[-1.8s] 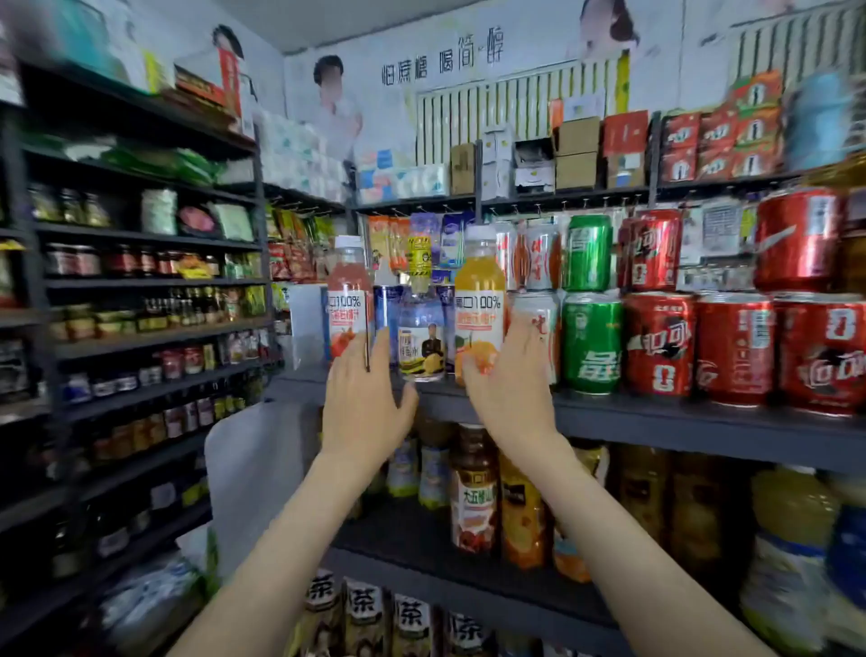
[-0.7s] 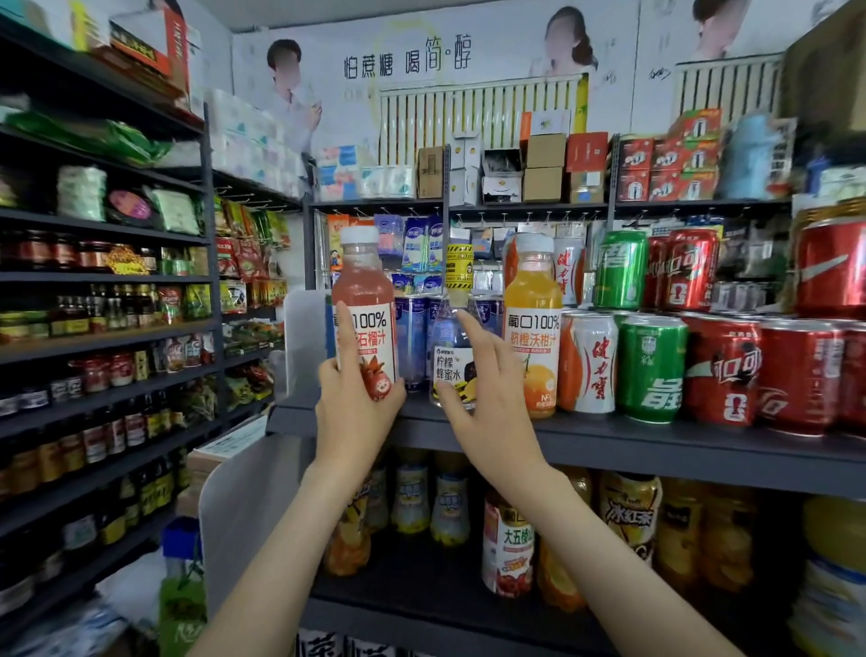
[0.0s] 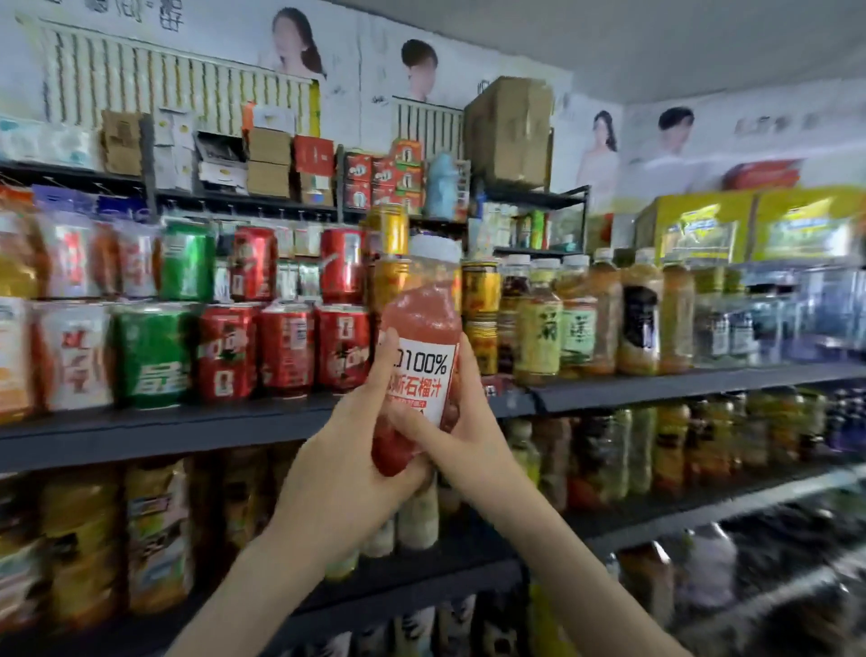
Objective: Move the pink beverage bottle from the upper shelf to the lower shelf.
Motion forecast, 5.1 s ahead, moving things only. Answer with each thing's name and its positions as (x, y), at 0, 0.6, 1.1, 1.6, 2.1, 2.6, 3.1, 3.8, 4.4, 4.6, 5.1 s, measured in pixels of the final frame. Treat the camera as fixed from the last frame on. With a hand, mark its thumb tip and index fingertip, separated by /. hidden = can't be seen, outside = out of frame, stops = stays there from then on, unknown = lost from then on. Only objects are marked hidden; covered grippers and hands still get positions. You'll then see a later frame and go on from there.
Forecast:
pink pomegranate juice bottle: (417, 355) (684, 318) (731, 306) (737, 317) (737, 323) (695, 322) (631, 318) (626, 324) stops
milk tea bottle with navy and yellow label: (641, 314) (641, 314) (641, 314) (641, 314) (695, 302) (693, 298) (678, 310) (701, 353) (700, 450) (671, 469) (562, 501)
left hand: (441, 452)/(385, 325) (669, 381)/(637, 295) (639, 334)/(599, 300) (679, 349)/(654, 311) (667, 337)/(647, 291) (683, 333)/(664, 277) (667, 348)/(659, 285) (683, 398)/(669, 339) (700, 489)/(658, 420) (677, 504)/(644, 441) (566, 539)/(546, 474)
right hand: (391, 403)/(445, 318) (634, 358)/(640, 327) (717, 332)/(724, 304) (720, 340)/(737, 310) (726, 342)/(742, 313) (692, 344)/(702, 312) (631, 350)/(654, 306) (687, 384)/(669, 343) (684, 474)/(660, 437) (662, 496)/(637, 458) (546, 524)/(546, 499)

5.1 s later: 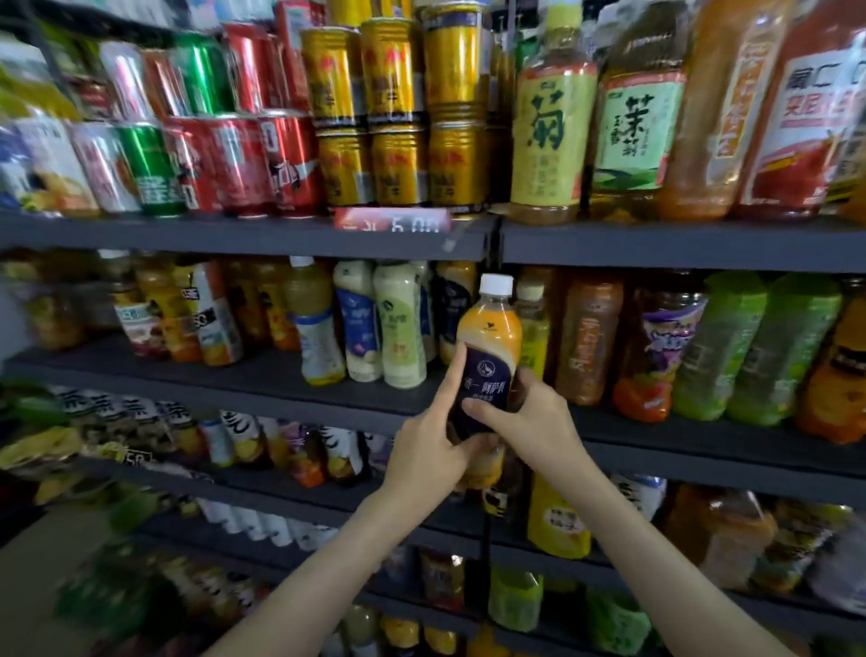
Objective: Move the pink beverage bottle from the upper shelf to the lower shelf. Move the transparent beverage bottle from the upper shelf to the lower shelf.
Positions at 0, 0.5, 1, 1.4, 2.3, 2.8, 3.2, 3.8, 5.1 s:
milk tea bottle with navy and yellow label: (484, 379) (457, 335) (450, 324) stops
clear lemon honey water bottle: hidden hidden hidden outside outside outside outside (442, 205) outside
left hand: (493, 423)/(455, 339) (381, 380)/(373, 321) (363, 377)/(365, 319) (236, 339)/(212, 279) (41, 188)/outside outside outside (392, 274)/(395, 154) outside
right hand: (467, 399)/(489, 373) (439, 344)/(462, 328) (432, 354)/(477, 313) (289, 346)/(322, 278) (26, 201)/(28, 143) outside outside (423, 251)/(635, 41) outside

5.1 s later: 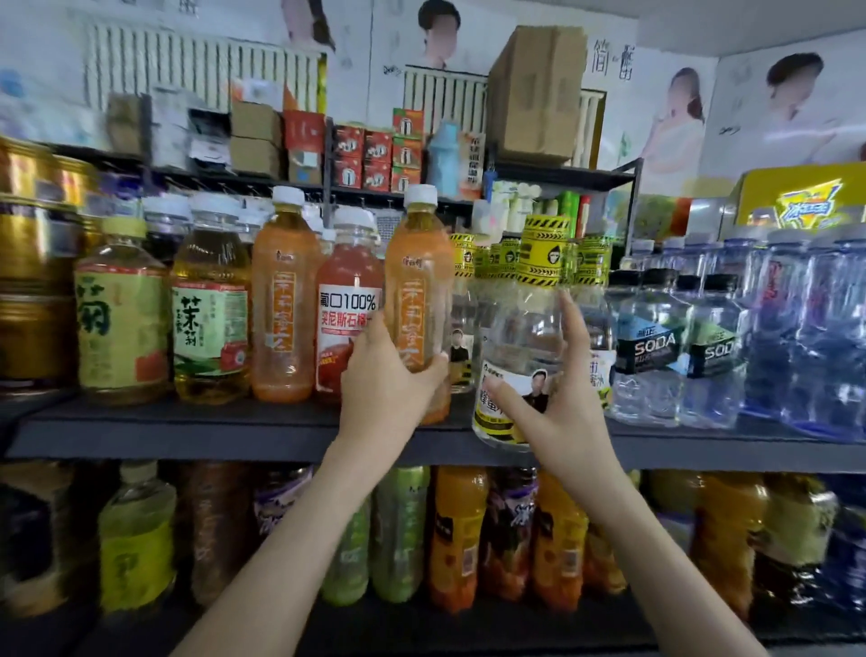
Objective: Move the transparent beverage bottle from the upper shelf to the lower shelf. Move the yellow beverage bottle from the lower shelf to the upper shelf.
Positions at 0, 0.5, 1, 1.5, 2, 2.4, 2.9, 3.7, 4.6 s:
clear lemon honey water bottle: (524, 336) (431, 326) (412, 325) stops
orange tea bottle with white cap: (418, 305) (292, 290) (259, 380) (275, 638) outside outside (62, 634) (53, 548) (82, 525)
small yellow lemon soda bottle: (137, 542) (137, 542) (137, 542) (137, 542) (137, 542) (137, 542) (141, 530) (7, 547) (5, 596)
left hand: (448, 346)/(396, 309) (328, 349)/(311, 311) (330, 428)/(303, 379) (356, 653)/(341, 552) outside/(276, 637) outside (105, 592)/(74, 510) outside outside
right hand: (484, 376)/(554, 292) (403, 353)/(456, 304) (317, 386)/(384, 311) (321, 594)/(352, 546) outside outside (120, 625)/(193, 578) (103, 564)/(189, 511) (131, 591)/(198, 527)

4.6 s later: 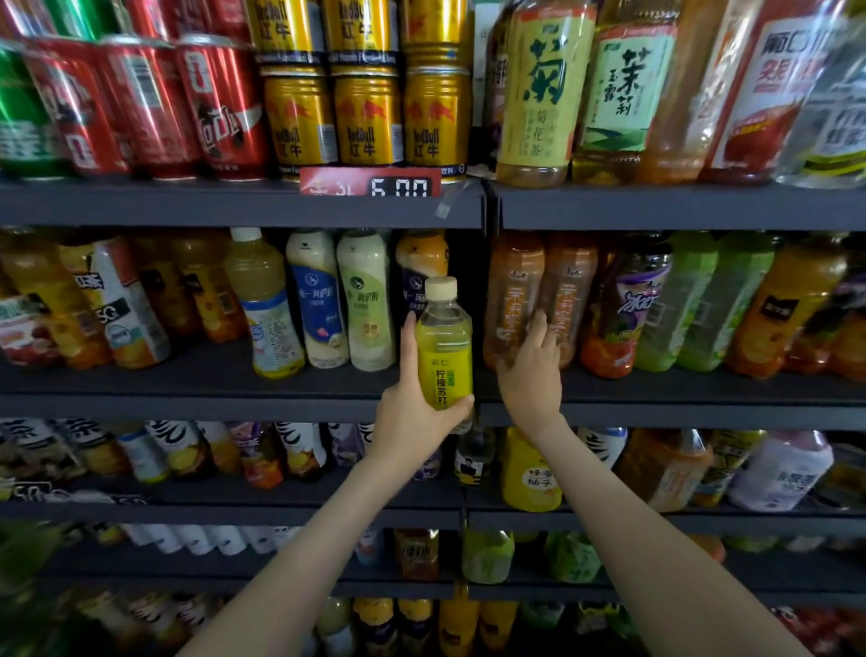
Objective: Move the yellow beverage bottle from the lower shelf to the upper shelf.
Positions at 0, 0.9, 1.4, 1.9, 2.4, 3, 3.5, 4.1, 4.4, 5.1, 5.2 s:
small yellow lemon soda bottle: (444, 352) outside outside outside outside outside outside outside outside hidden hidden
left hand: (476, 394)/(409, 309) outside outside outside outside outside outside outside outside outside outside
right hand: (502, 357)/(543, 311) outside outside outside outside outside outside outside outside outside outside

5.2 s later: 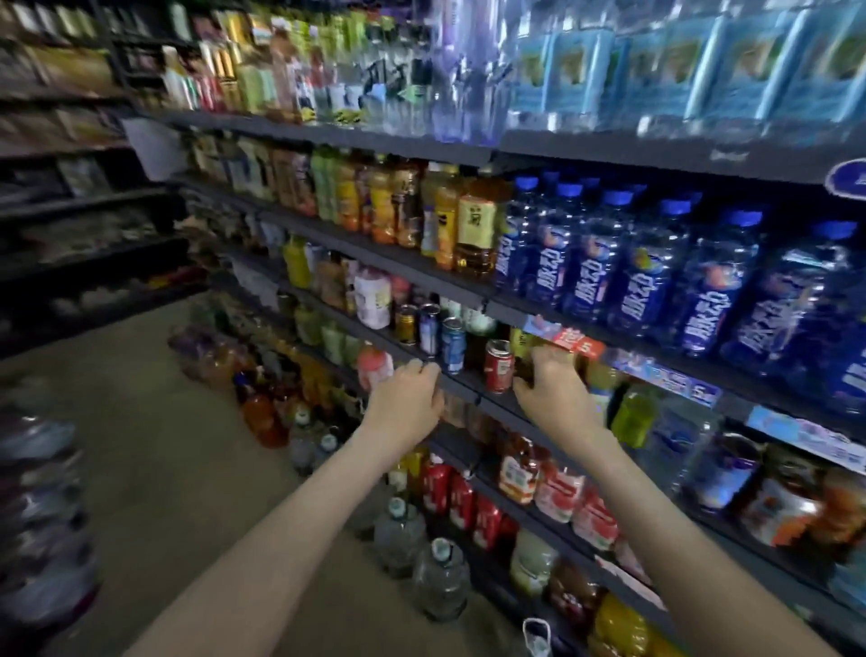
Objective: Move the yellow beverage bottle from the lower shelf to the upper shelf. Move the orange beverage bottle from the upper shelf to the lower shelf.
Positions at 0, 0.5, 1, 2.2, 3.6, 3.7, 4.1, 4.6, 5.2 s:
orange juice bottle with white label: hidden (168, 80) (168, 80) (162, 76) (169, 106) (172, 109) (190, 108) (253, 83) (278, 76)
left hand: (441, 383)/(436, 365) (278, 213)/(279, 201) (139, 160)/(139, 154) (170, 104)/(158, 78) (138, 111)/(137, 78) (136, 114)/(147, 81) (153, 120)/(163, 80) (219, 112)/(229, 70) (263, 83)/(260, 58)
right hand: (521, 376)/(530, 362) (314, 217)/(313, 209) (181, 145)/(184, 139) (171, 111)/(173, 100) (139, 101)/(144, 75) (139, 105)/(144, 78) (152, 109)/(164, 78) (228, 96)/(229, 55) (260, 96)/(257, 47)

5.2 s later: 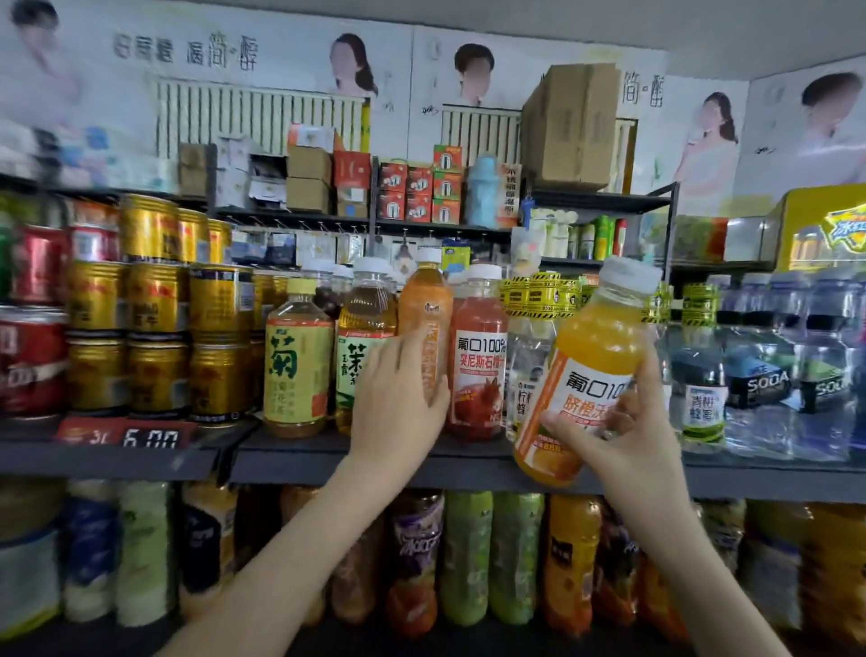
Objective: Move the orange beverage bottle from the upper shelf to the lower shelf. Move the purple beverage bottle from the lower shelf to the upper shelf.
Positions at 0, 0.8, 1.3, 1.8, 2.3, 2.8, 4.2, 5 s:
orange juice bottle with white label: (586, 373) (549, 373) (504, 368) (427, 355) stops
orange tea bottle with white cap: (425, 332) (432, 340) (378, 356) (302, 363) (295, 426) (366, 608) (453, 567) (417, 534)
purple-capped iced tea bottle: (415, 558) (415, 558) (415, 558) (415, 558) (415, 558) (415, 558) (324, 582) (265, 637)
left hand: (446, 372)/(424, 319) (463, 339)/(417, 263) (416, 369)/(333, 288) (320, 347)/(257, 277) (313, 416)/(272, 356) (397, 606)/(351, 525) (372, 638)/(296, 575) outside/(252, 604)
right hand: (544, 420)/(629, 327) (509, 409)/(605, 325) (467, 410)/(549, 325) (395, 384)/(460, 344) (395, 403)/(448, 352) outside/(370, 599) (428, 597)/(467, 554) (397, 595)/(448, 545)

